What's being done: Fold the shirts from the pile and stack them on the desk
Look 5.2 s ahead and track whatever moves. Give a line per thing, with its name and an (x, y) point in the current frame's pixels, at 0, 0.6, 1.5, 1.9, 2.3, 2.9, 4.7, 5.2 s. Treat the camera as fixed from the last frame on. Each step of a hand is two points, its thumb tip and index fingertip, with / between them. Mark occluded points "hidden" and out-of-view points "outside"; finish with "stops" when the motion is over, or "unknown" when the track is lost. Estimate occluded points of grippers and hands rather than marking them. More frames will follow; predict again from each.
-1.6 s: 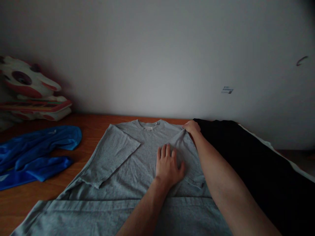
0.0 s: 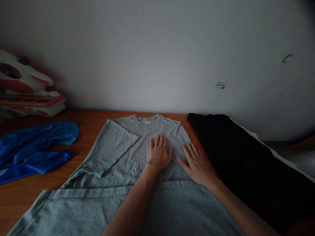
gray T-shirt: (140, 178) (142, 178) (149, 178) (150, 178) (149, 178) (146, 183) (150, 194) (149, 201)
left hand: (171, 148)/(167, 138) (173, 149)/(166, 138) (158, 142)/(156, 141) (156, 141)/(157, 137) (156, 141)/(158, 138) (158, 146)/(160, 142) unknown
right hand: (178, 158)/(181, 143) (171, 134)/(175, 128) (177, 139)/(175, 135) (174, 145)/(173, 140) (169, 150)/(170, 140) (169, 150)/(170, 140) (271, 219)/(252, 207) (243, 165)/(231, 161)

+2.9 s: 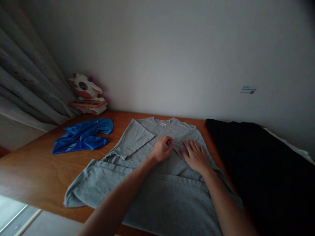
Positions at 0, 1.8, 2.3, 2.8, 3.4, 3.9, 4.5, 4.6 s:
gray T-shirt: (157, 176) (159, 183) (157, 181) (158, 169) (162, 190) (163, 187) (167, 168) (166, 172)
right hand: (181, 151)/(184, 143) outside/(272, 226) (254, 171)/(246, 169) (209, 156)/(215, 151) (232, 205)/(226, 198) (235, 161)/(230, 161) (218, 139)/(217, 139) (212, 141)/(215, 137)

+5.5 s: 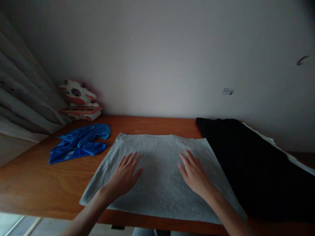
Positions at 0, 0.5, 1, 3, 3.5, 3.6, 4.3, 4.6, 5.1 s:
gray T-shirt: (162, 174) (162, 174) (162, 174) (230, 179) (257, 163) stops
left hand: (140, 171)/(141, 157) (146, 146)/(141, 138) (129, 141)/(124, 136) (187, 104)/(184, 105) (245, 143)/(244, 141) (225, 157)/(225, 157) (146, 148)/(147, 146) (143, 145)/(143, 142) (117, 141)/(115, 133)
right hand: (179, 165)/(178, 155) (173, 148)/(178, 141) (192, 145)/(197, 142) outside outside (296, 184)/(301, 183) (195, 143)/(194, 142) (169, 143)/(169, 147) (167, 147)/(169, 150)

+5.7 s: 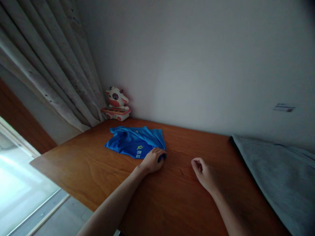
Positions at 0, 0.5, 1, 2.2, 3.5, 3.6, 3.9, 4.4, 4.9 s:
blue marathon T-shirt: (138, 143) (177, 156) (179, 157) (187, 183) (183, 193) (186, 198) (189, 202) (187, 201) (188, 198)
left hand: (162, 159)/(168, 154) (171, 155)/(173, 150) (163, 160)/(167, 150) (145, 132)/(150, 135) (164, 183)/(164, 178) (161, 181)/(161, 179) (161, 143)/(159, 143) (167, 173)/(169, 165) (151, 134)/(152, 137)
right hand: (192, 161)/(192, 163) (195, 163)/(196, 159) (200, 164)/(201, 164) (239, 160)/(225, 162) (209, 197)/(210, 195) (219, 209)/(221, 208) (222, 163)/(220, 165) (209, 178)/(208, 169) (239, 163)/(235, 164)

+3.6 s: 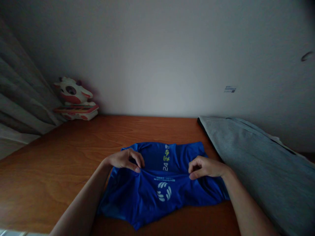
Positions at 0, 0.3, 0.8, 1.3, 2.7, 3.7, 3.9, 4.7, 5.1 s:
left hand: (139, 174)/(138, 172) (136, 136)/(134, 137) (145, 165)/(147, 157) (124, 129)/(126, 132) (107, 136)/(100, 131) (135, 140)/(133, 146) (135, 138)/(132, 142) (136, 139)/(137, 138) (133, 141)/(137, 143)
right hand: (191, 180)/(192, 178) (191, 141)/(190, 144) (182, 157)/(182, 150) (203, 138)/(201, 140) (216, 143)/(220, 134) (188, 144)/(187, 145) (190, 142)/(189, 141) (186, 149)/(184, 148) (200, 146)/(199, 147)

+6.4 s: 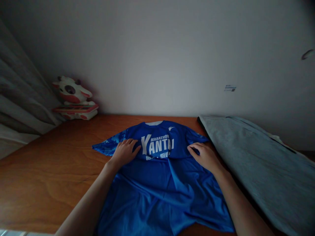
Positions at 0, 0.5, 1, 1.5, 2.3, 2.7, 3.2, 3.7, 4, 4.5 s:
blue marathon T-shirt: (161, 177) (161, 177) (161, 176) (161, 168) (160, 163) (159, 164) (160, 162) (160, 174) (160, 176) (156, 183)
left hand: (139, 146)/(138, 142) (138, 144)/(136, 141) (141, 150)/(136, 147) (145, 146)/(140, 136) (131, 153)/(130, 155) (103, 201)/(113, 185) (84, 188)/(89, 191) (107, 163)/(108, 162) (126, 180)/(130, 165) (105, 148)/(100, 147)
right hand: (189, 148)/(187, 149) (188, 148)/(190, 150) (182, 155)/(184, 147) (182, 148)/(184, 142) (190, 142)/(191, 147) (214, 190)/(210, 175) (230, 190)/(225, 187) (213, 172)/(210, 166) (202, 192)/(198, 173) (205, 152)/(210, 146)

